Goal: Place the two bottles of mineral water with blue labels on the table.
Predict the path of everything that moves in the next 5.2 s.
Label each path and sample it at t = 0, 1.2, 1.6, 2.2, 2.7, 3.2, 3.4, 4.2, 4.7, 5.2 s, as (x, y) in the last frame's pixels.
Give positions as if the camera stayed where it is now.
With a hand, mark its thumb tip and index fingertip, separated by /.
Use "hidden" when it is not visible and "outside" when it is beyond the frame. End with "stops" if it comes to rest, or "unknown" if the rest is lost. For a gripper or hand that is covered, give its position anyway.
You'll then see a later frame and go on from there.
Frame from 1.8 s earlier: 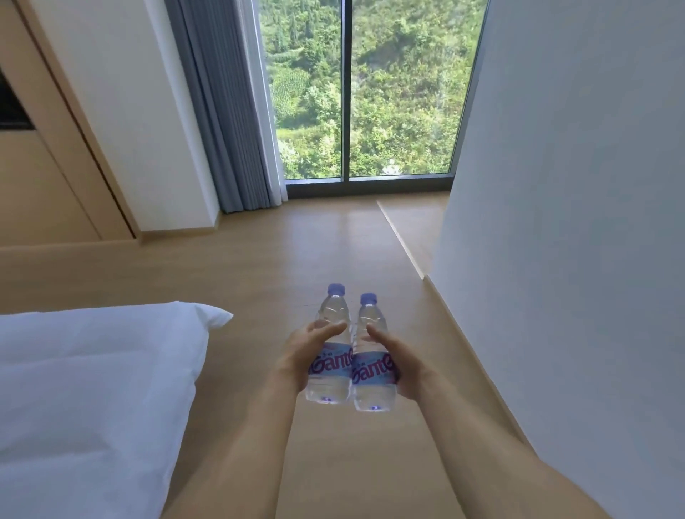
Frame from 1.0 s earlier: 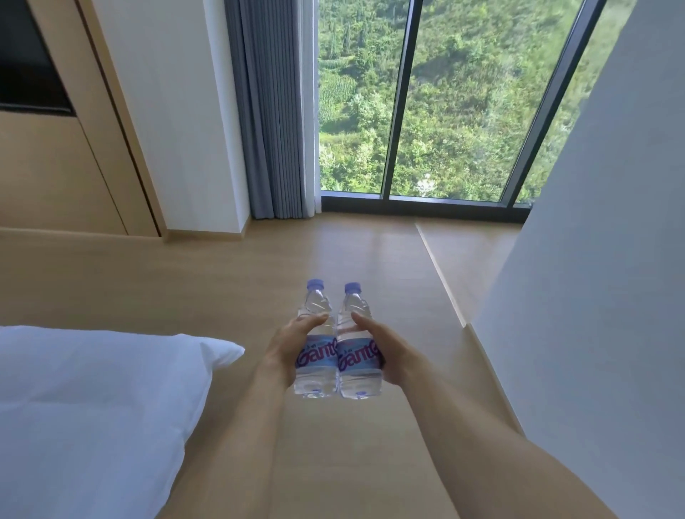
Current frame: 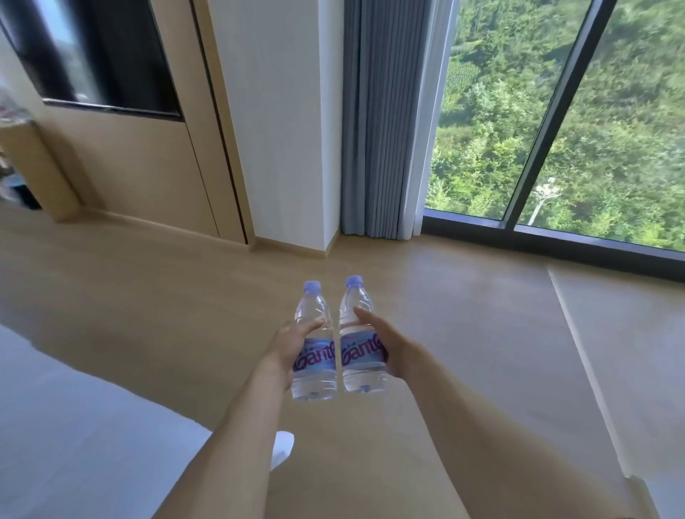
blue-label water bottle: (314, 345) (234, 210) (187, 197) (146, 181) (107, 183) (45, 172) (26, 168) outside outside outside
blue-label water bottle: (362, 337) (260, 205) (211, 199) (164, 180) (126, 180) (69, 168) (51, 166) outside outside outside
left hand: (327, 322)/(326, 326) (238, 193)/(235, 202) (190, 179)/(188, 190) (145, 166)/(143, 178) (107, 168)/(102, 182) (42, 158)/(41, 171) (23, 154)/(20, 167) outside outside outside
right hand: (347, 314)/(344, 330) (248, 191)/(252, 206) (198, 185)/(203, 201) (150, 168)/(151, 184) (111, 168)/(115, 183) (51, 157)/(57, 171) (33, 156)/(41, 170) outside outside outside

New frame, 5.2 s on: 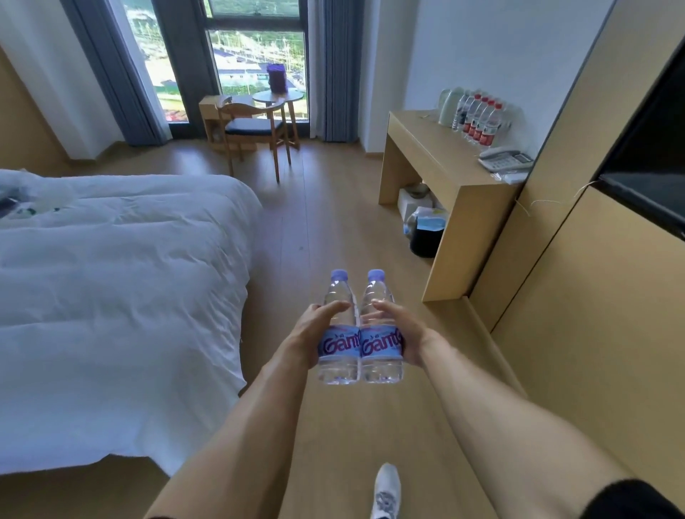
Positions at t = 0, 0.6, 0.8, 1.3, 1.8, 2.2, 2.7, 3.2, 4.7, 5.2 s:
blue-label water bottle: (339, 331) (342, 221) (344, 205) (337, 169) (336, 150) (337, 133) (359, 118) (391, 106) (443, 109) (444, 112)
blue-label water bottle: (380, 330) (368, 221) (368, 206) (359, 170) (353, 149) (353, 133) (372, 118) (401, 106) (450, 114) (449, 116)
left hand: (354, 307)/(341, 312) (352, 201)/(339, 211) (354, 186)/(341, 196) (345, 154)/(338, 164) (342, 138)/(337, 147) (344, 123)/(339, 131) (364, 109)/(360, 116) (396, 99)/(396, 104) (441, 110)/(449, 106) (440, 114)/(448, 110)
right hand: (367, 306)/(367, 320) (358, 203)/(357, 220) (359, 189)/(357, 205) (351, 156)/(350, 171) (347, 136)/(346, 150) (349, 122)/(346, 133) (368, 106)/(365, 118) (400, 97)/(400, 105) (445, 114)/(454, 112) (444, 117)/(456, 114)

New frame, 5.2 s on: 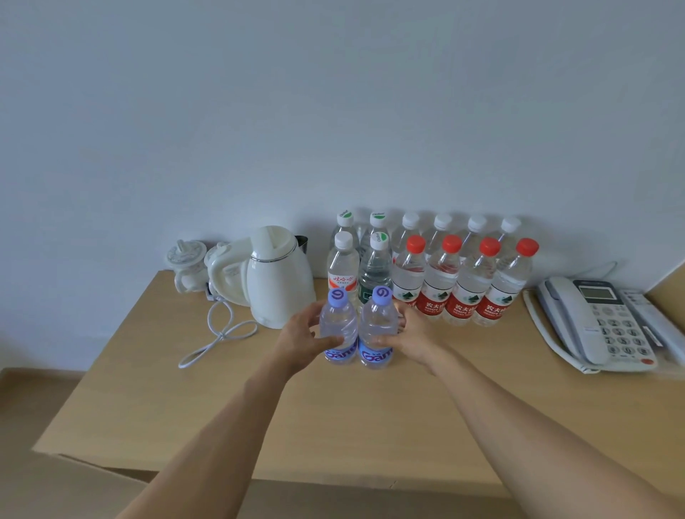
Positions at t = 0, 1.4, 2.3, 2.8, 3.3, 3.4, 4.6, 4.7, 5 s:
blue-label water bottle: (339, 327) (341, 311) stops
blue-label water bottle: (378, 329) (381, 315) (379, 313) (377, 312) (378, 313) (378, 313) (379, 313) (379, 313) (379, 325)
left hand: (340, 342)/(335, 309) (345, 316)/(328, 289) (349, 310)/(328, 292) (348, 306)/(333, 285) (344, 307)/(337, 282) (344, 308)/(337, 282) (347, 310)/(330, 290) (345, 313)/(329, 290) (317, 282)/(317, 262)
right hand: (369, 343)/(378, 307) (376, 317)/(392, 295) (372, 313)/(390, 292) (369, 309)/(388, 292) (371, 313)/(389, 294) (371, 312)/(389, 294) (372, 313)/(388, 293) (371, 313)/(389, 292) (387, 307)/(403, 280)

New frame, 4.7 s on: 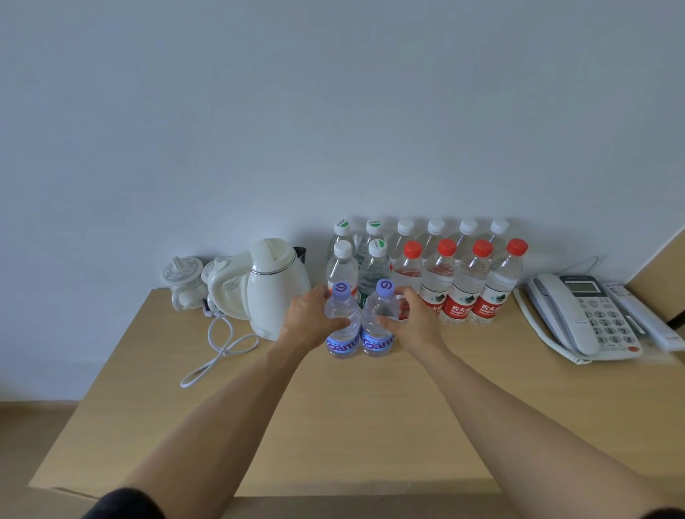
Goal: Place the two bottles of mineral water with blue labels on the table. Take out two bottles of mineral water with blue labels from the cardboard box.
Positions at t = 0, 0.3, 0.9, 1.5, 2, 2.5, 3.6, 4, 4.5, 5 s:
left hand: (349, 320)/(330, 299) (320, 291)/(318, 272) (515, 240)/(500, 216) outside outside outside unknown
right hand: (374, 319)/(389, 298) (389, 312)/(402, 285) (548, 291)/(563, 273) outside unknown

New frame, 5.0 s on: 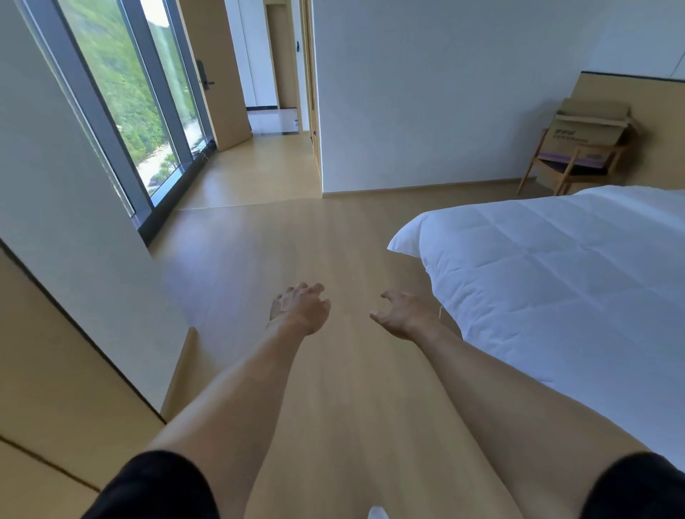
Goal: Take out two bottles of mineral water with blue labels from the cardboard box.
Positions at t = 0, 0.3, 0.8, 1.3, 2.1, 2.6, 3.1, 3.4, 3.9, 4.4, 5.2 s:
left hand: (328, 298)/(321, 286) (337, 241)/(331, 235) (339, 199)/(336, 196) (343, 162)/(342, 160) (360, 133)/(359, 132) (388, 126)/(390, 125) (418, 121)/(422, 121) (435, 119)/(439, 120) (479, 116)/(482, 117) (526, 116)/(530, 118) (578, 114)/(580, 116)
right hand: (372, 310)/(383, 294) (376, 255)/(386, 245) (367, 207)/(375, 202) (364, 165)/(372, 163) (372, 138)/(379, 137) (396, 131)/(405, 129) (424, 124)/(434, 125) (443, 125)/(453, 126) (483, 121)/(493, 123) (531, 117)/(539, 120) (583, 113)/(592, 114)

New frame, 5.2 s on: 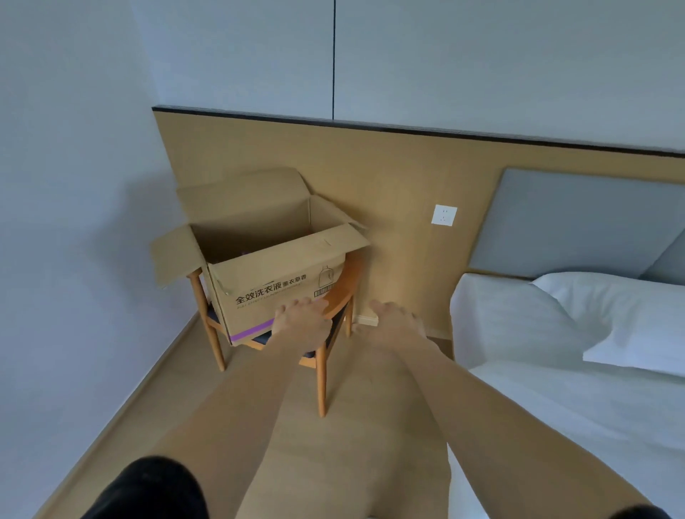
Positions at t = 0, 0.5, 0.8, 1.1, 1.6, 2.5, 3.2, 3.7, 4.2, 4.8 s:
blue-label water bottle with colorful logo: hidden (222, 268) (222, 268) (222, 268) (222, 268) (229, 267) (233, 275) (243, 265) (250, 230) (261, 211)
blue-label water bottle: hidden (248, 258) (248, 258) (248, 258) (248, 258) (247, 264) (250, 271) (263, 266) (276, 226) (279, 205)
left hand: (325, 315)/(325, 306) (313, 234)/(306, 225) (294, 208)/(289, 203) (274, 205)/(268, 205) (229, 232)/(218, 231) (228, 270)/(215, 263) (238, 280)/(222, 273) (250, 265)/(236, 263) (250, 219)/(247, 225) (258, 196)/(261, 210)
right hand: (354, 322)/(366, 304) (338, 237)/(343, 226) (323, 210)/(326, 200) (305, 201)/(308, 195) (267, 230)/(265, 226) (251, 269)/(247, 258) (254, 278)/(249, 266) (263, 265)/(259, 261) (273, 217)/(267, 223) (273, 190)/(266, 207)

